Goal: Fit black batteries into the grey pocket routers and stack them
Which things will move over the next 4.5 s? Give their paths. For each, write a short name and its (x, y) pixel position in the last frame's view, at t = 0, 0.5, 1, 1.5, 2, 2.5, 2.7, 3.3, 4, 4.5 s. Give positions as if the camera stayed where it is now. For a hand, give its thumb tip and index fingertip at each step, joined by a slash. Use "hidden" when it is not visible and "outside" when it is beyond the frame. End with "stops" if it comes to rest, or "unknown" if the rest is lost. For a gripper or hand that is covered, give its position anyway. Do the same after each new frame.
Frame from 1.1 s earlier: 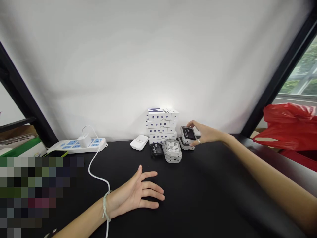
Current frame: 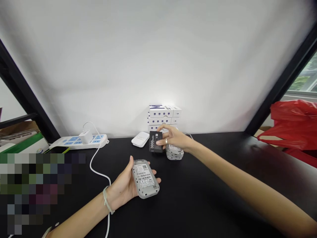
grey pocket router: (145, 178) (145, 179) (156, 184) (174, 146) stops
grey pocket router: (188, 141) (188, 141) (188, 141) (188, 141) (188, 141) (192, 144) (199, 132) (146, 178) (146, 176) (142, 174)
black battery: hidden (187, 139) (187, 139) (187, 139) (187, 139) (192, 142) (200, 131) (148, 175) (147, 173) (148, 156)
left hand: (134, 155)/(151, 163) (134, 155)/(151, 163) (139, 161)/(157, 169) (139, 161)/(162, 174) (138, 161)/(162, 175) (140, 161)/(162, 177) (139, 162)/(162, 178) (140, 162)/(159, 171) (140, 163)/(152, 164) (135, 160)/(151, 164)
right hand: (156, 146)/(156, 136) (158, 144)/(159, 141) (163, 206)/(148, 157) (173, 153)/(173, 139) (181, 145)/(180, 133) (193, 152)/(190, 137) (194, 142)/(198, 126) (155, 201)/(147, 162) (149, 204)/(148, 161) (151, 162)/(151, 145)

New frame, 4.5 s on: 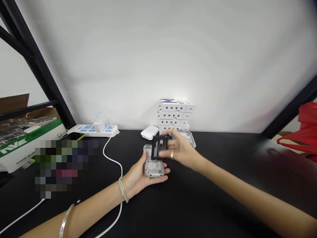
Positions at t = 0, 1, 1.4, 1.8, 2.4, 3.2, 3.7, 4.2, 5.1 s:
grey pocket router: (154, 163) (158, 164) (194, 138) (185, 138) (185, 136) (161, 163) (153, 155) (154, 159) (156, 161)
black battery: (160, 147) (168, 137) (168, 137) (168, 137) (168, 137) (168, 137) (163, 139) (155, 156) (157, 159)
left hand: (147, 149)/(161, 155) (152, 150)/(167, 157) (150, 150)/(168, 155) (152, 151)/(169, 157) (162, 159)/(169, 164) (160, 151)/(168, 153) (149, 144)/(159, 147) (152, 148)/(158, 152) (155, 149)/(158, 148)
right hand: (163, 152)/(163, 136) (162, 185)/(151, 146) (195, 150)/(185, 129) (193, 147)/(185, 134) (206, 131)/(202, 138) (168, 152)/(175, 159) (165, 143)/(164, 143) (152, 169)/(149, 154) (154, 170)/(149, 146)

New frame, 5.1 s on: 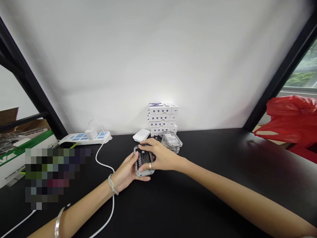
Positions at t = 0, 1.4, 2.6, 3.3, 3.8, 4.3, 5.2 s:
grey pocket router: (172, 139) (172, 139) (142, 162) (144, 163) (142, 162) (167, 145) (184, 134)
grey pocket router: (144, 161) (184, 139) hidden (182, 139) stops
black battery: (158, 138) (158, 138) (157, 141) (142, 153) (141, 159) (167, 142) (183, 132)
black battery: (145, 159) (183, 137) hidden (181, 137) (181, 137) hidden hidden
left hand: (141, 150)/(146, 149) (146, 151)/(154, 155) (134, 147)/(146, 150) (138, 147)/(147, 146) (136, 147)/(146, 149) (134, 145)/(151, 150) (137, 147)/(153, 154)
right hand: (142, 169)/(139, 148) (188, 137)/(178, 132) (157, 154)/(154, 140) (142, 167)/(137, 144) (140, 181)/(135, 148) (169, 164)/(162, 132) (179, 139)/(178, 126)

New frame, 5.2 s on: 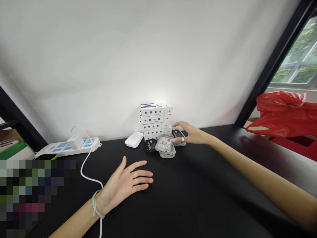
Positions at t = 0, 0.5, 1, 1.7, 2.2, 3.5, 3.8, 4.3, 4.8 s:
grey pocket router: (164, 144) (157, 153) (136, 169) (136, 172) (136, 172) (188, 161) stops
grey pocket router: (167, 153) (167, 153) (167, 153) (167, 153) (167, 153) (165, 147) (153, 157) (136, 173) (134, 170)
black battery: (151, 144) (151, 144) (152, 146) (137, 163) (138, 169) (188, 155) stops
black battery: hidden hidden hidden (151, 147) (151, 147) (151, 147) (151, 148) (152, 150) (144, 140)
left hand: (128, 157)/(147, 162) (128, 155)/(146, 161) (128, 156)/(143, 160) (129, 158)/(143, 160) (133, 162)/(137, 155) (132, 162)/(146, 166) (133, 159)/(146, 165) (130, 158)/(145, 163) (129, 157)/(144, 161)
right hand: (174, 142)/(172, 127) (161, 170)/(159, 140) (152, 158)/(152, 147) (136, 178)/(131, 150) (136, 194)/(128, 158) (166, 159)/(160, 136) (156, 177)/(150, 141) (150, 158)/(151, 149) (143, 151)/(140, 129)

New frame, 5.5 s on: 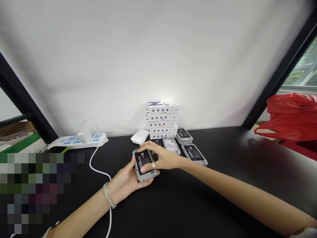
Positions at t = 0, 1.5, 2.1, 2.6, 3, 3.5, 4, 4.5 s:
grey pocket router: (145, 165) (196, 153) (203, 163) stops
grey pocket router: (171, 146) (171, 146) (171, 149) (152, 164) (146, 161) (145, 162) (152, 167) (152, 167)
black battery: (145, 161) (197, 151) (202, 160) stops
black battery: (157, 142) (157, 142) (157, 142) (157, 144) (156, 146) (158, 150) (153, 151) (151, 161)
left hand: (137, 153)/(150, 157) (144, 160)/(160, 167) (148, 161)/(160, 168) (148, 150)/(161, 152) (143, 152)/(150, 150) (139, 151)/(151, 151) (148, 153)/(156, 152) (149, 155)/(155, 155)
right hand: (144, 173)/(138, 152) (199, 169)/(184, 145) (174, 162)/(164, 133) (154, 171)/(148, 143) (159, 153)/(160, 149) (154, 156)/(158, 140) (151, 162)/(156, 135) (150, 161)/(148, 146)

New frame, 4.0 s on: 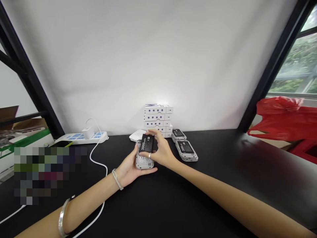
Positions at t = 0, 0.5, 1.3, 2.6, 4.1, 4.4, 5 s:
grey pocket router: (144, 156) (144, 157) (163, 141) (169, 144) (144, 154) (141, 155) (146, 156)
black battery: (147, 144) (145, 153) (164, 139) (171, 144) (150, 139) (156, 144) (154, 143)
left hand: (141, 144)/(149, 145) (142, 146)/(148, 148) (143, 144)/(151, 145) (144, 148)/(155, 152) (137, 143)/(148, 146) (135, 146)/(146, 146) (140, 145)/(150, 148)
right hand: (143, 152)/(150, 130) (142, 151)/(143, 140) (161, 150)/(158, 133) (169, 150)/(172, 138) (152, 139)/(151, 131) (155, 138)/(156, 137) (149, 172)/(140, 144)

